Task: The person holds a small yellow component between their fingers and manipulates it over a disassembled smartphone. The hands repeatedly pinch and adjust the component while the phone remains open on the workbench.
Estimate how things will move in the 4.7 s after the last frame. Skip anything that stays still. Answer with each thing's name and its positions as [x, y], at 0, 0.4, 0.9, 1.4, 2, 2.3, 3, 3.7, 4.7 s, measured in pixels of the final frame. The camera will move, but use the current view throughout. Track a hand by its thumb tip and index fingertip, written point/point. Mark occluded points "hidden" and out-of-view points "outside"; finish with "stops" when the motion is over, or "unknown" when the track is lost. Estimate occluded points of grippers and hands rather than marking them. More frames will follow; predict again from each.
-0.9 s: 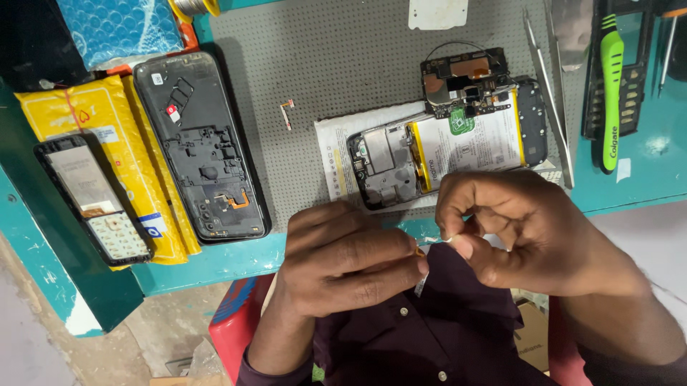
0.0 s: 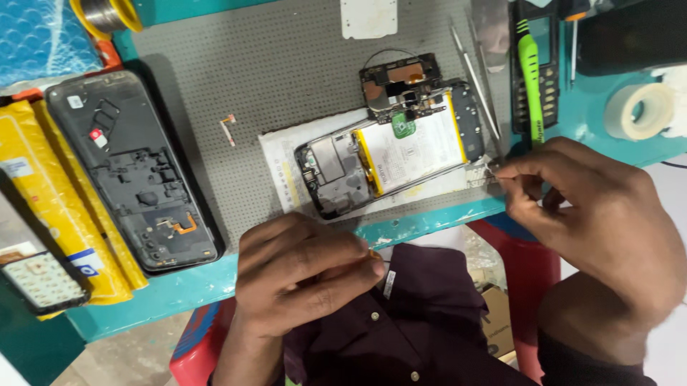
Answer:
small yellow flex cable: [375, 255] [378, 258] [379, 264] [388, 256] [398, 255] [392, 259] [386, 266] [379, 276] [382, 277]
left hand: [382, 258]/[379, 271] [387, 265]/[384, 273] [383, 267]/[382, 276] [367, 276]/[379, 275] [378, 280]/[385, 281] [375, 268]/[377, 257] [375, 264]/[373, 250] [366, 268]/[367, 260] [359, 274]/[355, 269]
right hand: [507, 190]/[508, 172] [510, 188]/[514, 173] [454, 247]/[443, 213] [409, 247]/[404, 253] [416, 246]/[414, 240] [410, 250]/[403, 248] [403, 260]/[398, 246] [387, 276]/[389, 256] [407, 277]/[397, 262]

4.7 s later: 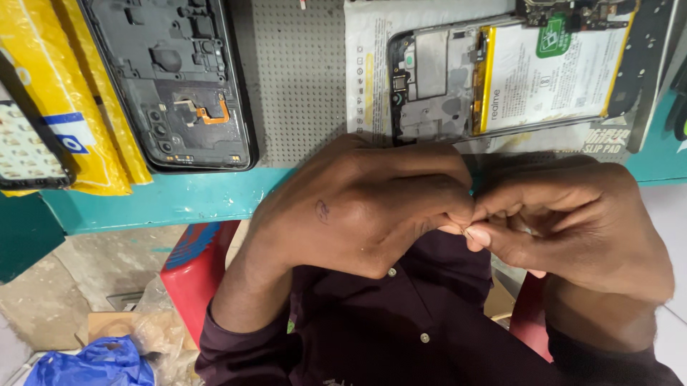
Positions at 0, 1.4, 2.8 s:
left hand: [453, 222]/[456, 214] [435, 223]/[458, 223] [442, 221]/[462, 220]

